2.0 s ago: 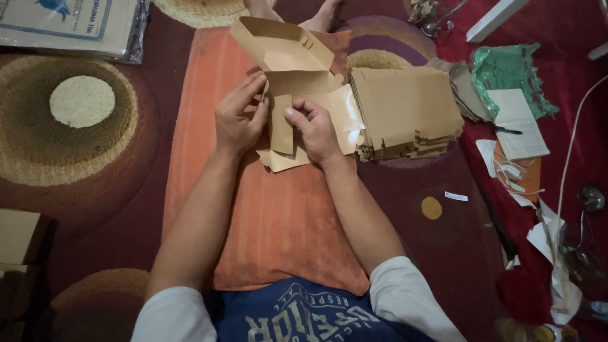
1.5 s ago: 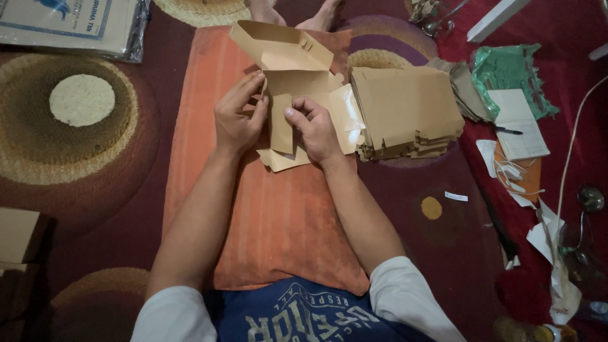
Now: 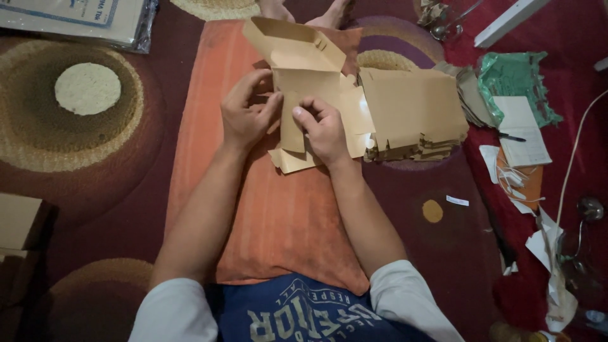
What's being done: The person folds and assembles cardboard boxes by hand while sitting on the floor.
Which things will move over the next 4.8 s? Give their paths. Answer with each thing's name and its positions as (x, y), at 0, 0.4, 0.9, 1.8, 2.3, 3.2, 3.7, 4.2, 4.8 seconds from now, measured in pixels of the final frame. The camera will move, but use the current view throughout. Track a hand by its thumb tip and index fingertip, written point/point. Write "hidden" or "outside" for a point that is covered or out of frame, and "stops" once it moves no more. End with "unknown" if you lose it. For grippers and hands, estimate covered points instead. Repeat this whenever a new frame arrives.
brown cardboard folding box: (309, 84) (324, 83) (331, 82) (342, 93) (330, 95) (275, 92) (272, 93) (292, 78) (282, 84)
left hand: (280, 89)/(270, 69) (301, 108)/(300, 98) (293, 107)/(305, 99) (297, 118)/(306, 105) (286, 106)/(291, 99) (223, 82)/(226, 89) (223, 70)/(220, 60) (298, 108)/(281, 78) (318, 139)/(313, 135)
right hand: (294, 108)/(296, 111) (303, 102)/(300, 104) (309, 102)/(305, 107) (307, 103)/(303, 100) (293, 119)/(295, 118) (331, 96)/(346, 80) (333, 100)/(323, 77) (337, 103)/(343, 83) (332, 102)/(332, 102)

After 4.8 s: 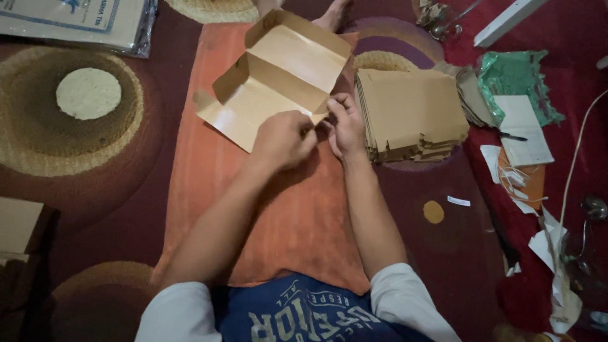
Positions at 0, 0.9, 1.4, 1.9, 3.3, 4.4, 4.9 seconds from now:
left hand: (316, 137)/(311, 133) (307, 115)/(313, 111) (309, 117)/(316, 116) (307, 116)/(313, 116) (308, 116)/(310, 112) (303, 113)/(307, 109) (307, 116)/(310, 111)
right hand: (330, 101)/(330, 101) (315, 109)/(325, 105) (309, 112)/(324, 107) stops

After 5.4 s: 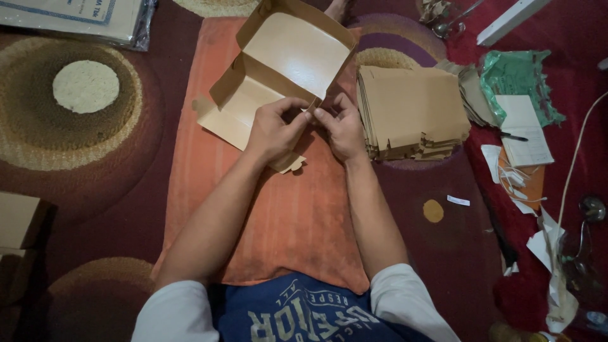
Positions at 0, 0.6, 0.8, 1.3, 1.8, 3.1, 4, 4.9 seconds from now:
brown cardboard folding box: (275, 81) (276, 81) (275, 81) (275, 81) (275, 80) (245, 80) (251, 78) (252, 80)
left hand: (310, 113)/(311, 104) (309, 115)/(314, 107) (309, 116)/(313, 113) (306, 116)/(310, 116) (312, 123)/(313, 118) (284, 112)/(289, 94) (295, 110)/(290, 111) (307, 117)/(301, 110)
right hand: (312, 111)/(322, 108) (310, 112)/(320, 107) (312, 108)/(320, 107) (312, 108)/(316, 108) (318, 107)/(321, 107) (307, 121)/(307, 116) (302, 122)/(309, 122) (301, 126)/(308, 125)

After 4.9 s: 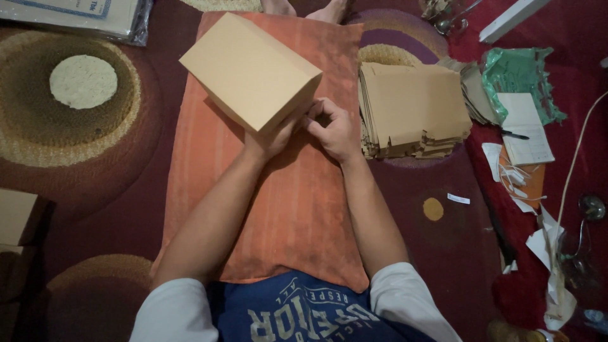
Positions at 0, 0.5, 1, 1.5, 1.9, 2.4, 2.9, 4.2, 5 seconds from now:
brown cardboard folding box: (252, 76) (252, 78) (252, 78) (252, 78) (250, 79) (251, 77) (253, 79) (252, 79) (266, 69)
left hand: (308, 114)/(301, 106) (314, 107)/(306, 96) (320, 107)/(306, 104) (316, 109)/(304, 103) (315, 110)/(304, 100) (315, 115)/(304, 102) (320, 117)/(315, 99) (324, 96)/(290, 88) (335, 105)/(313, 82)
right hand: (301, 123)/(309, 122) (302, 119)/(309, 117) (301, 116)/(313, 108) (298, 122)/(308, 117) (301, 118)/(304, 112) (298, 120)/(309, 99) (303, 112)/(314, 106) (312, 114)/(311, 96) (296, 109)/(295, 89)

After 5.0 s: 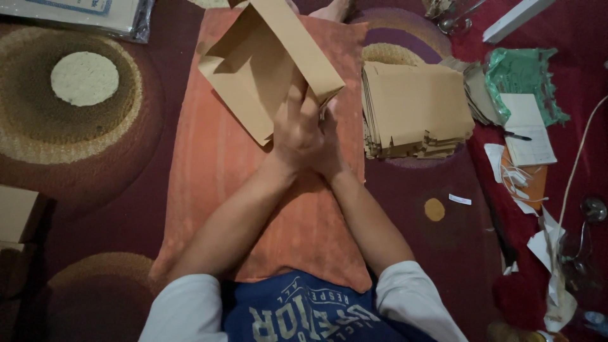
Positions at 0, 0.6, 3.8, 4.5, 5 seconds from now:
brown cardboard folding box: (269, 68) (268, 64) (309, 84) (306, 86) (300, 79)
left hand: (338, 105)/(316, 82) (314, 96)/(304, 73) unknown
right hand: (298, 108)/(297, 88) (300, 102)/(298, 81) (322, 116)/(322, 101) (321, 120)/(323, 101) (330, 113)/(339, 88)

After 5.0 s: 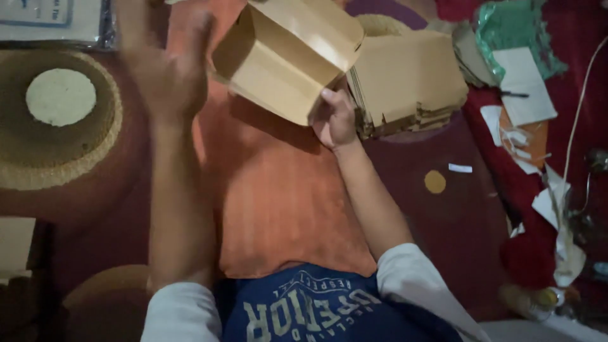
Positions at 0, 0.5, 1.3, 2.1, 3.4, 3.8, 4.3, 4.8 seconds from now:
brown cardboard folding box: (285, 59) (264, 51) (267, 46) (308, 48) (318, 60) stops
left hand: (209, 4)/outside (223, 63)/(224, 48) (265, 80)/(238, 59) (298, 98)/(289, 89) (282, 94)/(272, 95) (282, 93)/(271, 95) (282, 94)/(270, 95) (279, 89)/(270, 90)
right hand: (323, 89)/(328, 60) (323, 72)/(317, 42) (287, 101)/(286, 94) (310, 89)/(310, 87) (306, 89)/(301, 78) (296, 94)/(291, 82) (303, 99)/(304, 96) (304, 106)/(309, 96)

